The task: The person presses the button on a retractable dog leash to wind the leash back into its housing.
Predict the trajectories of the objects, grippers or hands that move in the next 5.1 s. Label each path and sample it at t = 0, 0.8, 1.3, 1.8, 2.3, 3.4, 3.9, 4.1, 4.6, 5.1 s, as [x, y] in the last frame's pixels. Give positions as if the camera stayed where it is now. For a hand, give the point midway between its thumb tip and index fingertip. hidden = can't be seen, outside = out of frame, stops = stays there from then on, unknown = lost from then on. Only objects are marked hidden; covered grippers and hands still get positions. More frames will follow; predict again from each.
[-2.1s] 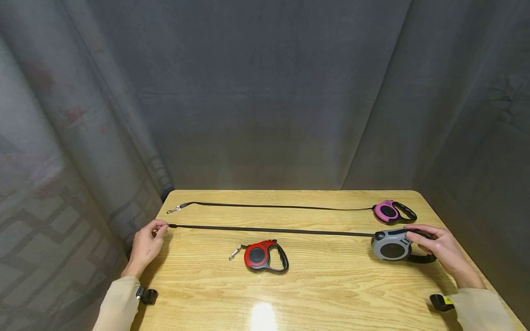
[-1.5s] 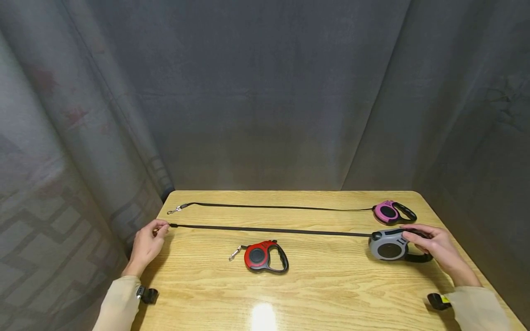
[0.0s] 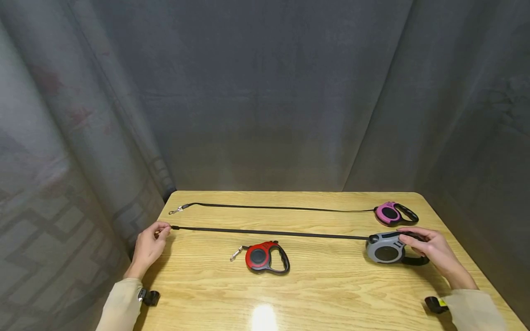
gray retractable dog leash: [391, 248] [390, 249] [390, 249] [390, 248] [389, 249] [386, 249] [384, 247] stops
left hand: [168, 230] [169, 229] [173, 228] [174, 227] [174, 228] [178, 228] [181, 227] stops
right hand: [405, 236] [404, 237] [404, 236] [404, 237] [404, 237] [400, 236] [398, 235] [398, 235] [396, 235] [394, 236]

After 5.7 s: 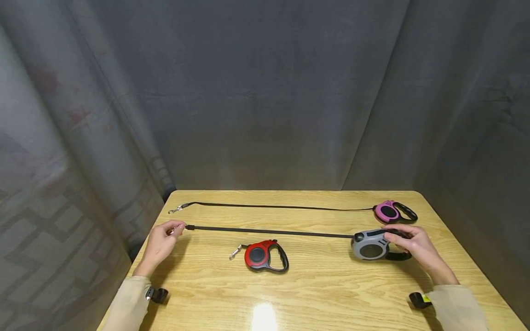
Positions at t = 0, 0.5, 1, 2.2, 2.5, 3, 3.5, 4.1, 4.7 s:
gray retractable dog leash: [376, 246] [375, 246] [372, 246] [367, 245] [365, 245] [362, 245] [359, 246] [358, 246] [353, 246]
left hand: [184, 227] [184, 227] [186, 227] [190, 227] [190, 229] [192, 229] stops
right hand: [389, 235] [388, 235] [386, 233] [379, 234] [377, 234] [374, 234] [371, 234] [369, 235] [365, 235]

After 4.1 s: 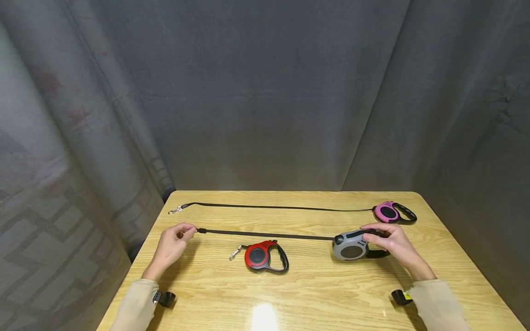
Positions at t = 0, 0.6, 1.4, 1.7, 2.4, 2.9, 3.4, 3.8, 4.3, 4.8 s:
gray retractable dog leash: [356, 246] [352, 247] [349, 247] [348, 246] [345, 248] [342, 248] [340, 247] [339, 246] stops
left hand: [195, 231] [195, 233] [198, 232] [200, 233] [203, 232] [205, 233] [206, 233] [207, 233] [209, 234] [212, 233]
right hand: [368, 236] [364, 236] [361, 237] [361, 237] [358, 237] [355, 237] [354, 237] [351, 236] stops

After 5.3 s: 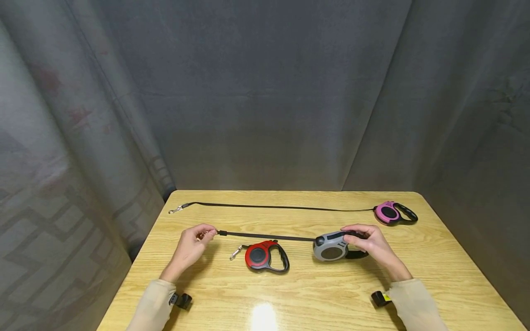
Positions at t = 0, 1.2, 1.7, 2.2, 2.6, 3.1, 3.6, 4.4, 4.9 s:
gray retractable dog leash: [335, 247] [329, 249] [328, 249] [328, 250] [326, 250] stops
left hand: [217, 235] [223, 239] [226, 239] [228, 240] [231, 241] [233, 243] [236, 245] [240, 245] [242, 244]
right hand: [348, 237] [341, 238] [339, 239] [339, 239] stops

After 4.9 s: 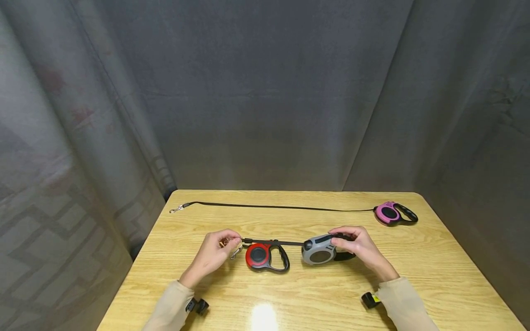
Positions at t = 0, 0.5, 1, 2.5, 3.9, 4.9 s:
gray retractable dog leash: [323, 251] [322, 250] [319, 250] [313, 252] [304, 253] [307, 252]
left hand: [243, 243] [246, 243] [249, 243] [258, 245] [272, 250] [284, 247]
right hand: [335, 240] [333, 239] [331, 238] [324, 241] [314, 243] [318, 237]

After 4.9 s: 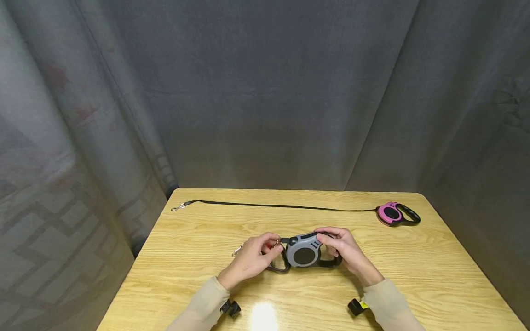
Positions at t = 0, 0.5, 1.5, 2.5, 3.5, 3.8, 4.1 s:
gray retractable dog leash: [309, 252] [318, 254] [325, 251] [325, 253] stops
left hand: [285, 246] [304, 246] [312, 245] [311, 249] [275, 237] [256, 231] [240, 227]
right hand: [320, 237] [330, 238] [343, 243] [342, 246] [366, 224] [383, 216] [398, 212]

